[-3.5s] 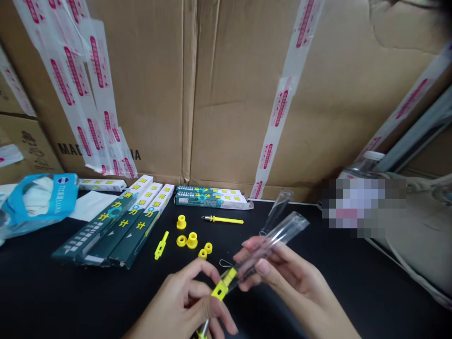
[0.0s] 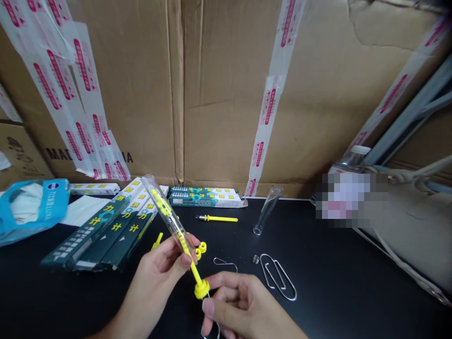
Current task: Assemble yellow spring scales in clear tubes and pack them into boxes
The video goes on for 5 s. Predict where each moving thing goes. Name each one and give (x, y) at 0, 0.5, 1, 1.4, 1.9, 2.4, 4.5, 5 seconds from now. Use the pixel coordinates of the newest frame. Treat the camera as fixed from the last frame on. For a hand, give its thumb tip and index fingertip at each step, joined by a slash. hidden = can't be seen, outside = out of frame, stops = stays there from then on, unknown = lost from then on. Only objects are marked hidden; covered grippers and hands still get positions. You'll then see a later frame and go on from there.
yellow spring scale rod assembly: (183, 242) (185, 234) (184, 233) (179, 238) (180, 234) (181, 236) hidden hidden
clear plastic tube: (168, 218) (187, 237) (187, 237) (182, 242) (185, 243) (186, 246) hidden hidden
left hand: (199, 245)/(199, 242) (212, 272)/(220, 273) (205, 266)/(208, 251) (210, 268)/(215, 266) (202, 272)/(215, 273) (203, 276)/(220, 276) unknown
right hand: (193, 302)/(198, 294) (199, 289)/(207, 314) (206, 281)/(198, 308) (208, 285)/(201, 313) (211, 291)/(204, 327) (205, 291)/outside outside/(206, 243) (233, 282)/(210, 241)

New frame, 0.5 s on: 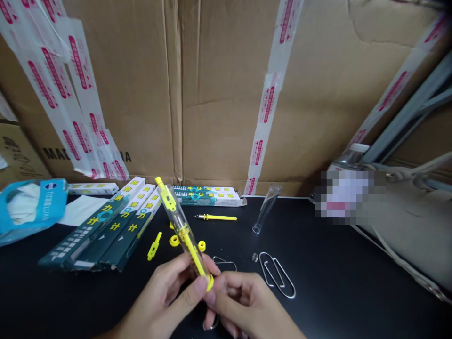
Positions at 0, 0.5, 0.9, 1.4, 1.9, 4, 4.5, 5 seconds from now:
yellow spring scale rod assembly: (184, 234) (182, 232) (177, 238) (179, 233) (180, 236) hidden hidden (168, 292)
clear plastic tube: (185, 236) (185, 237) (181, 242) (184, 243) (184, 245) hidden hidden (165, 294)
left hand: (210, 272)/(219, 273) (204, 265)/(207, 250) (208, 267)/(213, 266) (201, 272)/(214, 272) (202, 276)/(219, 275) unknown
right hand: (198, 289)/(206, 313) (204, 280)/(197, 307) (206, 284)/(200, 312) (210, 291)/(203, 327) (203, 291)/outside outside/(205, 242) (232, 281)/(208, 241) (181, 248)/(181, 233)

